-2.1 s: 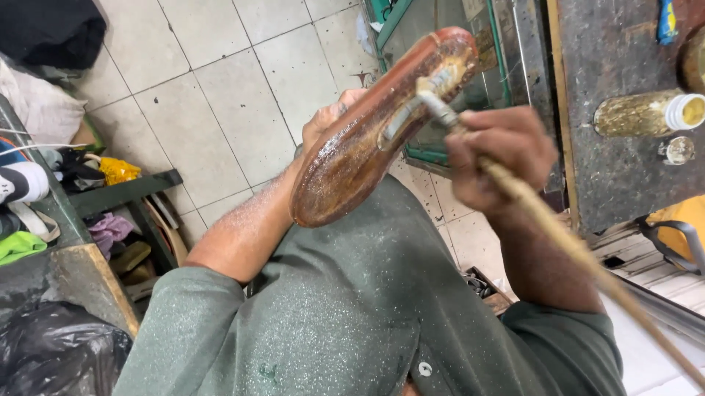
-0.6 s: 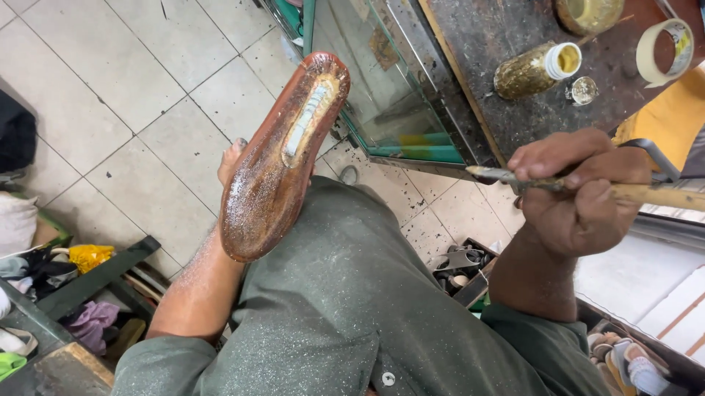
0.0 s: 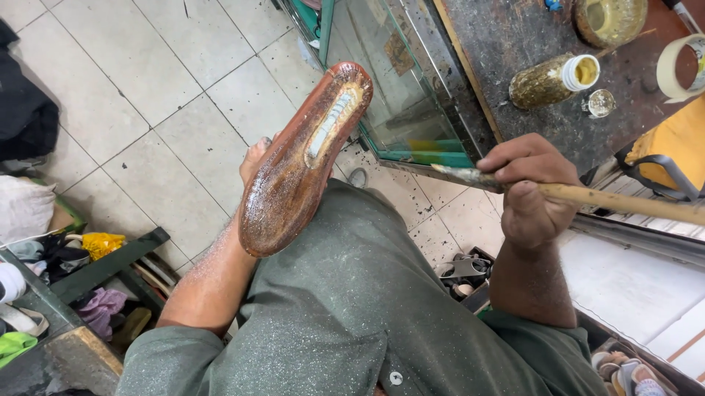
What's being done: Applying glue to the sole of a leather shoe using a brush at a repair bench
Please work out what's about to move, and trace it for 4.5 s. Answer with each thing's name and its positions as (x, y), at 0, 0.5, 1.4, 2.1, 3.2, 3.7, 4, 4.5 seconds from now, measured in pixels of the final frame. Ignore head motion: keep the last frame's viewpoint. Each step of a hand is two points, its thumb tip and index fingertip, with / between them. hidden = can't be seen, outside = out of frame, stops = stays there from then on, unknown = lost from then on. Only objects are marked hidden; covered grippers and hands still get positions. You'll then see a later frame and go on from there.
brown leather shoe: (305, 157) (303, 156) (319, 153) (305, 160) (299, 140) (245, 132) (212, 130) (144, 133)
long wooden glue brush: (584, 196) (543, 208) (431, 187) (483, 122) (524, 82) (511, 20) (432, 20) outside
left hand: (263, 140)/(294, 144) (261, 137)/(293, 135) (277, 135)/(304, 135) (270, 127)/(313, 129) (261, 121)/(306, 115) (201, 98)/(257, 112) (98, 101)/(173, 108) outside/(65, 71)
right hand: (523, 183)/(496, 181) (460, 170)/(492, 168) (324, 197)/(344, 195) (400, 99)/(416, 105) (424, 113)/(425, 113) (404, 107)/(416, 80) (365, 99)/(365, 91) (251, 116)/(231, 20)

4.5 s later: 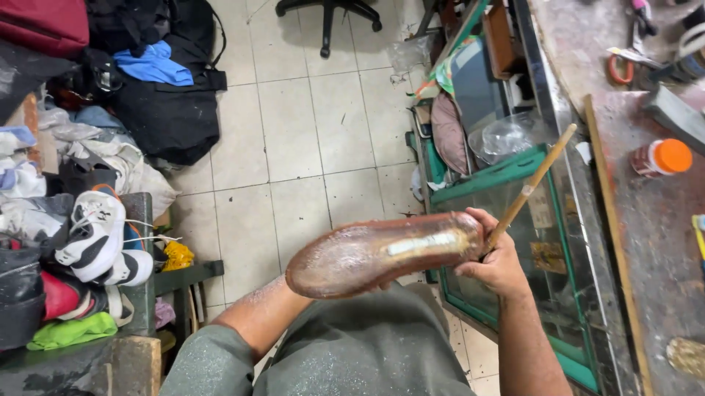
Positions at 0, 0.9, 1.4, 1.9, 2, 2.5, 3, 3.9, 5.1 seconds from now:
brown leather shoe: (383, 255) (339, 11) outside outside outside outside outside outside outside
long wooden glue brush: (529, 189) outside outside outside outside outside outside outside outside
left hand: (339, 198)/(371, 205) (359, 22)/(355, 5) outside outside outside outside outside outside outside
right hand: (450, 272)/(469, 209) (386, 63)/(410, 25) outside outside outside outside outside outside outside

